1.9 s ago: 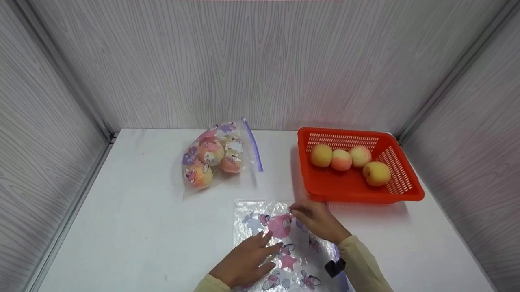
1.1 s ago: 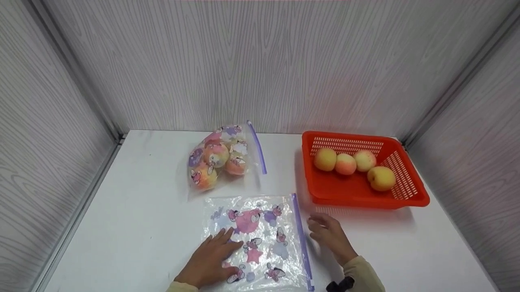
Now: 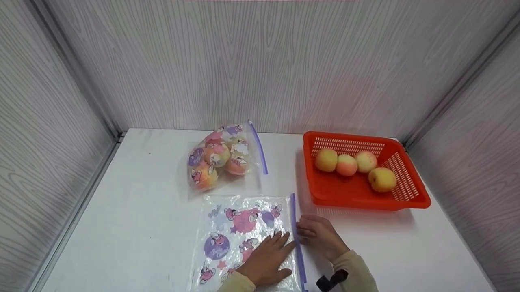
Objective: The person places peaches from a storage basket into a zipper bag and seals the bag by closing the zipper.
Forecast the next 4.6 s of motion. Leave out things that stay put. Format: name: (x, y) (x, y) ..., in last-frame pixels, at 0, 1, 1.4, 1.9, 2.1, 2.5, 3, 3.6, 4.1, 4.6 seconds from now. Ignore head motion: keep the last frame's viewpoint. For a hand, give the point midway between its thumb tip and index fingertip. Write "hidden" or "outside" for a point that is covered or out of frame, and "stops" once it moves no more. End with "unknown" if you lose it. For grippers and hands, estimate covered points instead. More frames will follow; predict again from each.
clear cartoon-print bag with purple zipper: (246, 243) (239, 239) (239, 239) (239, 238) (238, 237) (238, 238) (240, 236) (261, 226) (261, 231) (262, 227)
left hand: (290, 249) (276, 213) (278, 211) (279, 212) (281, 213) (281, 213) (282, 217) (248, 201) (239, 203) (250, 205)
right hand: (298, 215) (285, 214) (282, 211) (280, 210) (280, 210) (281, 210) (285, 211) (304, 209) (312, 212) (307, 211)

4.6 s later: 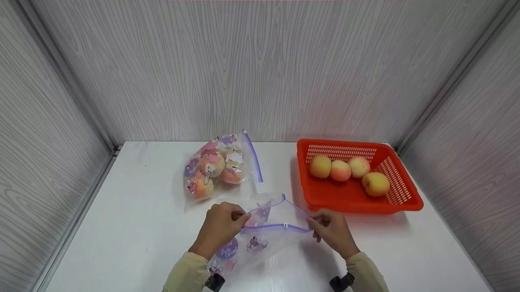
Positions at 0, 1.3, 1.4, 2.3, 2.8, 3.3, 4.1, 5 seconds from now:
yellow peach with orange blush: (320, 167) (320, 167) (320, 167) (320, 167) (320, 167) (319, 165) (319, 174) (320, 184)
left hand: (246, 213) (233, 216) (237, 218) (257, 213) stops
right hand: (303, 217) (306, 221) (305, 222) (299, 213) (327, 168) (319, 165) (317, 170) (312, 179)

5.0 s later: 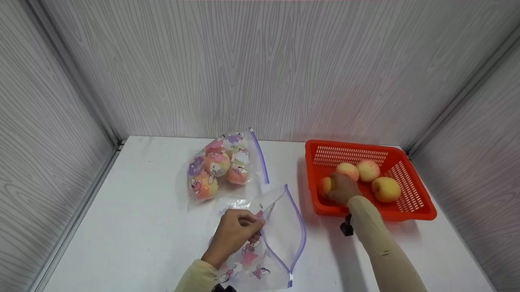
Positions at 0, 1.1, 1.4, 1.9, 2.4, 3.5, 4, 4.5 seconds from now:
yellow peach with orange blush: (328, 187) (323, 183) (309, 195) (298, 205) (294, 208) (280, 237) (280, 237) (270, 238)
left hand: (260, 219) (262, 217) (262, 215) (265, 213) (266, 213) (267, 214) (264, 214) (254, 210)
right hand: (320, 182) (327, 179) (312, 191) (300, 201) (295, 204) (302, 199) (300, 227) (299, 226)

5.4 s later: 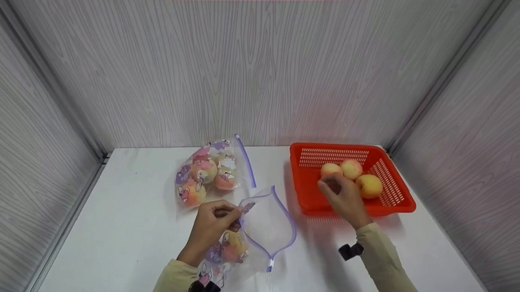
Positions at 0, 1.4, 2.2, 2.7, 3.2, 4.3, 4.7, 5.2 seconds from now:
pale peach with pink blush: (331, 173) (325, 180) (321, 189) (322, 178) (314, 176) (283, 203) (279, 209) (266, 239)
right hand: (315, 179) (322, 178) (317, 183) (318, 171) (316, 172) (287, 200) (282, 205) (285, 200)

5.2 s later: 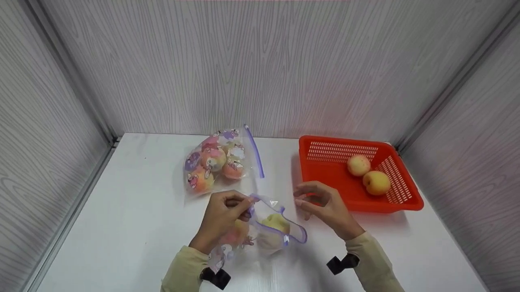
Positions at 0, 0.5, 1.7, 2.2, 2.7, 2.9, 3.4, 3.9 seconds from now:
pale peach with pink blush: (275, 228) (263, 225) stops
large yellow peach: (376, 182) (376, 182) (372, 181) (364, 183) (355, 186) (352, 187) (347, 188) (349, 175)
right hand: (295, 191) (332, 161) (364, 179) (358, 177) (349, 176) (344, 179) (340, 179) (345, 166)

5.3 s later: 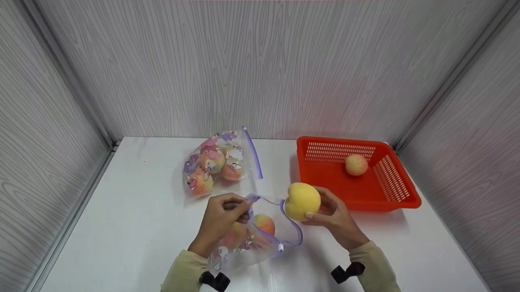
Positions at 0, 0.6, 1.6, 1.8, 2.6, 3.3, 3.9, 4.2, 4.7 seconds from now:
large yellow peach: (302, 202) (291, 214) (256, 246) stops
pale peach with pink speckles: (356, 165) (356, 165) (356, 165) (356, 165) (356, 165) (354, 163) (354, 165) (350, 166) (340, 176)
right hand: (304, 196) (293, 209) (289, 211) (297, 206) (345, 156) (345, 165) (347, 170) (346, 170) (335, 170)

